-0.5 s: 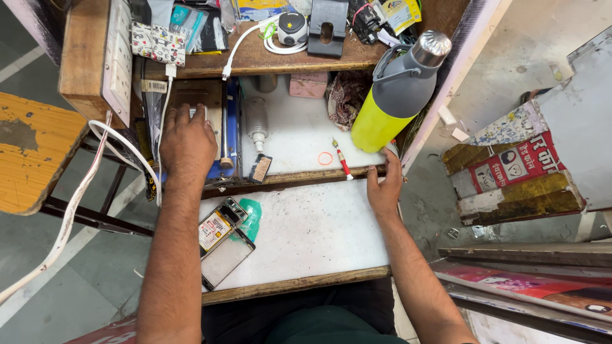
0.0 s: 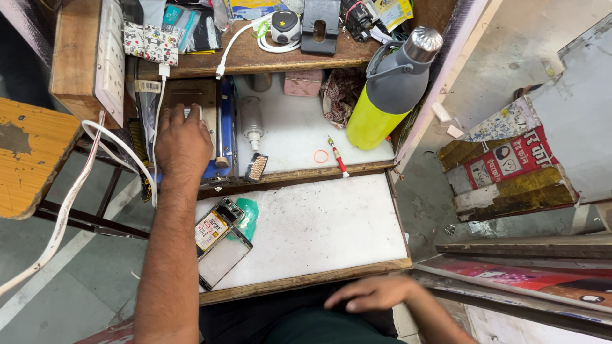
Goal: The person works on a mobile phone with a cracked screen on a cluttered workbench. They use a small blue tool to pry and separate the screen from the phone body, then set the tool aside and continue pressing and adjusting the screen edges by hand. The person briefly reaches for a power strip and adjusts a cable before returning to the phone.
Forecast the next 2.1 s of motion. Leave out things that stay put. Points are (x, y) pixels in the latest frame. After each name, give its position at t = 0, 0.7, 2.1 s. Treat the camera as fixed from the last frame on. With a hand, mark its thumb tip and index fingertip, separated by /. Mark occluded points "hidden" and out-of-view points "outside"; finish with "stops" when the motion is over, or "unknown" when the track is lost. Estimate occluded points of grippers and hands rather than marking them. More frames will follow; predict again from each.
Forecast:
right hand: (345, 304)/(323, 298) (346, 283)/(350, 270) (258, 323)/(273, 327)

